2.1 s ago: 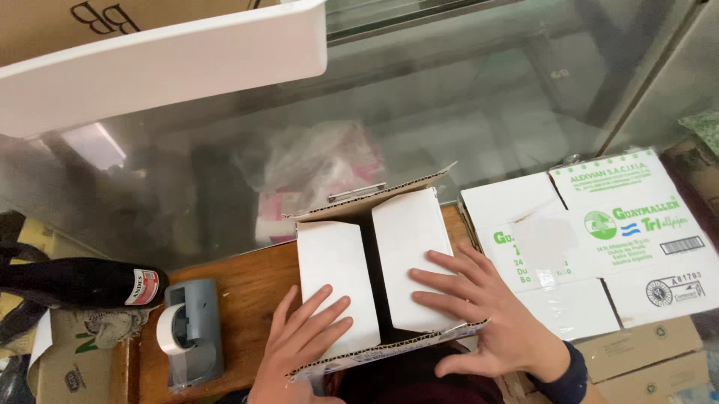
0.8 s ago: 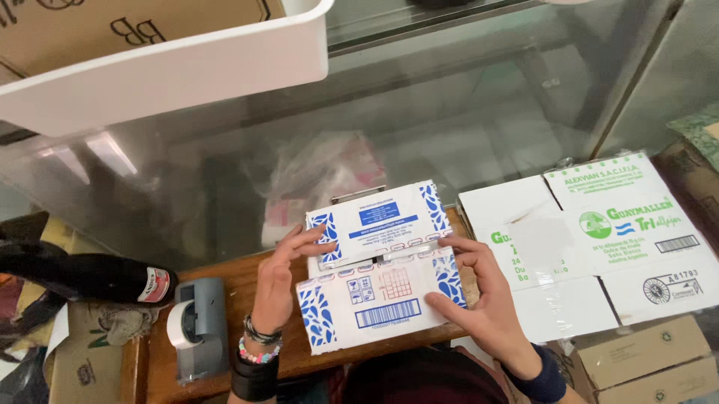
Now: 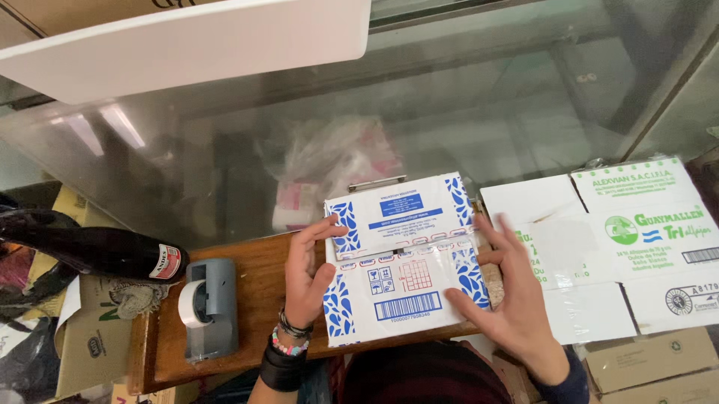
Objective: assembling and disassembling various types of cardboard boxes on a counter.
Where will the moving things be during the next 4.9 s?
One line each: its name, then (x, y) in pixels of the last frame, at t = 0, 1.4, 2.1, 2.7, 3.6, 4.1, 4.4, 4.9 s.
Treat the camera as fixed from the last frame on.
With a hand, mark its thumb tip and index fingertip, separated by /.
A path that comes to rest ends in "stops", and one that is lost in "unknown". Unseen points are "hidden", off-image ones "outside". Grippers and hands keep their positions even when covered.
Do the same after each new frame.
white cardboard box with blue pattern: (402, 259) (396, 259) (398, 257) (400, 258) (406, 260) (402, 267) (383, 273) (384, 273)
left hand: (332, 264)/(327, 225) (351, 269)/(350, 237) (379, 269)/(367, 226) (451, 288)/(442, 260) (453, 301)/(453, 295) unknown
right hand: (450, 291)/(476, 266) (444, 293)/(461, 229) (440, 271)/(477, 226) (463, 297)/(488, 257) (468, 312)/(474, 285) (488, 388)/(501, 391) outside outside

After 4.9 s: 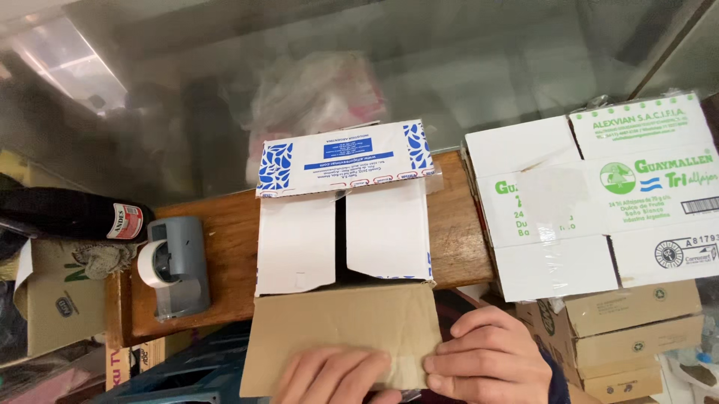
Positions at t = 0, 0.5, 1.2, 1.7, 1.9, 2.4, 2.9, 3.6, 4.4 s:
white cardboard box with blue pattern: (343, 232) (344, 239) (344, 239) (344, 240) (341, 244) (343, 246) (341, 243) (340, 244) (326, 267)
left hand: (393, 384)/(381, 363) (377, 389)/(398, 377) (378, 385)/(391, 384) (377, 384)/(379, 403) (392, 385)/(382, 399) (381, 387)/(387, 398) (375, 388)/(407, 373) (404, 389)/(391, 382) (356, 376)/(360, 384)
right hand: (441, 384)/(428, 378) (437, 381)/(435, 382) (438, 382)/(431, 383) (456, 395)/(426, 394) (451, 398)/(421, 398) (451, 398)/(423, 390) (447, 401)/(418, 397) (448, 393)/(418, 391) (390, 329)/(383, 316)

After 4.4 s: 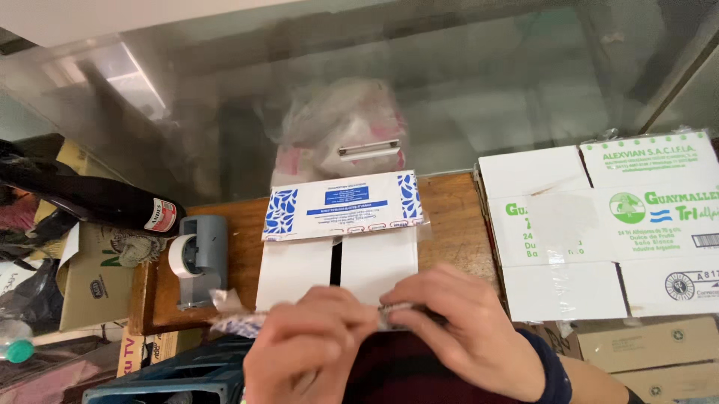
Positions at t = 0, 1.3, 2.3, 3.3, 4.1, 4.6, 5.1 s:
white cardboard box with blue pattern: (340, 254) (339, 224) (335, 217) (340, 230) (345, 215) (353, 243) (344, 238)
left hand: (360, 347)/(363, 358) (377, 194)/(372, 171) (287, 167)/(271, 150) (243, 235)/(292, 217) (290, 232)/(300, 169) (304, 229)/(302, 220) (307, 255)/(320, 244)
right hand: (393, 316)/(388, 305) (384, 267)/(397, 186) (380, 258)/(368, 206) (440, 234)/(377, 218) (395, 216)/(374, 154) (407, 218)/(420, 206) (393, 248)/(379, 222)

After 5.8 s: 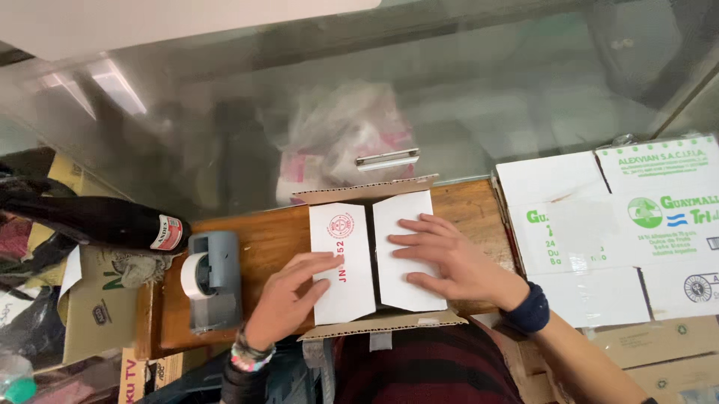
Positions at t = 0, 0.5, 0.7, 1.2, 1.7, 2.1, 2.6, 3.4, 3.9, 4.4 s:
left hand: (327, 281)/(341, 267) (317, 245)/(309, 221) (304, 218)/(274, 183) (315, 246)/(322, 231) (326, 344)/(325, 270) (339, 279)/(311, 240) (336, 266)/(333, 254) (339, 265)/(323, 241) (318, 262)/(311, 240) (240, 296)/(223, 279)
right hand: (405, 281)/(389, 259) (436, 268)/(394, 261) (437, 261)/(399, 251) (427, 265)/(411, 236) (430, 254)/(408, 242) (447, 244)/(423, 217) (408, 271)/(411, 212) (373, 242)/(378, 237) (362, 253)/(343, 251) (377, 257)/(325, 256)

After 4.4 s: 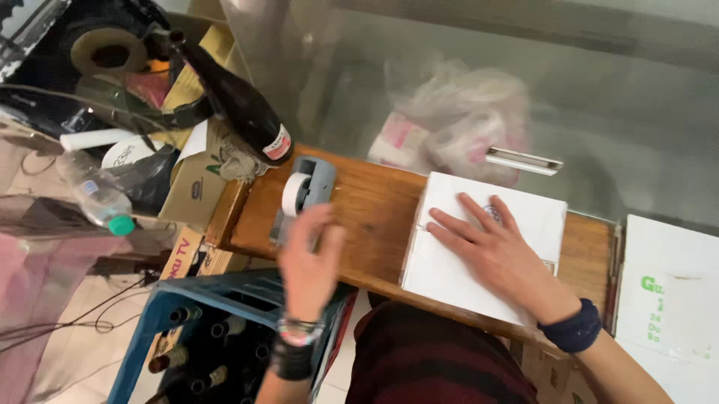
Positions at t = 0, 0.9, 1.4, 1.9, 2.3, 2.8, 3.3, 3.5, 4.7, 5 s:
strip of clear tape: hidden (280, 225) (279, 236) (280, 247) (280, 248) (279, 249) (279, 246) (279, 244) (279, 262) (256, 267)
left hand: (342, 230)/(330, 206) (281, 229)/(265, 224) (278, 239)/(256, 241) (274, 254)/(250, 263) (276, 258)/(251, 264) (274, 259)/(256, 262) (273, 257)/(261, 259) (271, 258)/(261, 259) (282, 261)/(265, 261) (262, 271)/(244, 271)

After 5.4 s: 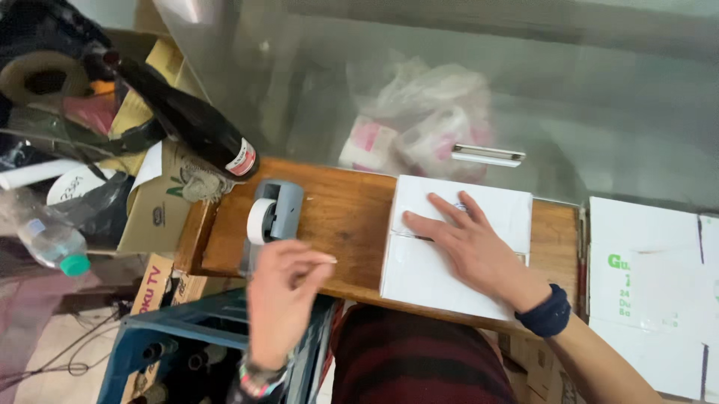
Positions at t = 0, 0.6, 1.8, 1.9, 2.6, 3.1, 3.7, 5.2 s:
strip of clear tape: (330, 261) (396, 220) (395, 230) (397, 229) (395, 227) (391, 226) (397, 232) hidden
left hand: (320, 260)/(297, 246) (393, 231)/(384, 207) (393, 232)/(379, 214) (396, 232)/(383, 213) (392, 230)/(394, 222) (390, 228)/(391, 215) (382, 247)/(402, 234) (370, 245)/(395, 233)
right hand: (464, 245)/(410, 219) (445, 234)/(409, 221) (442, 244)/(400, 237) (442, 244)/(400, 237) (442, 245)/(403, 238) (446, 243)/(404, 238) (451, 242)/(408, 237) (539, 278)/(532, 251)

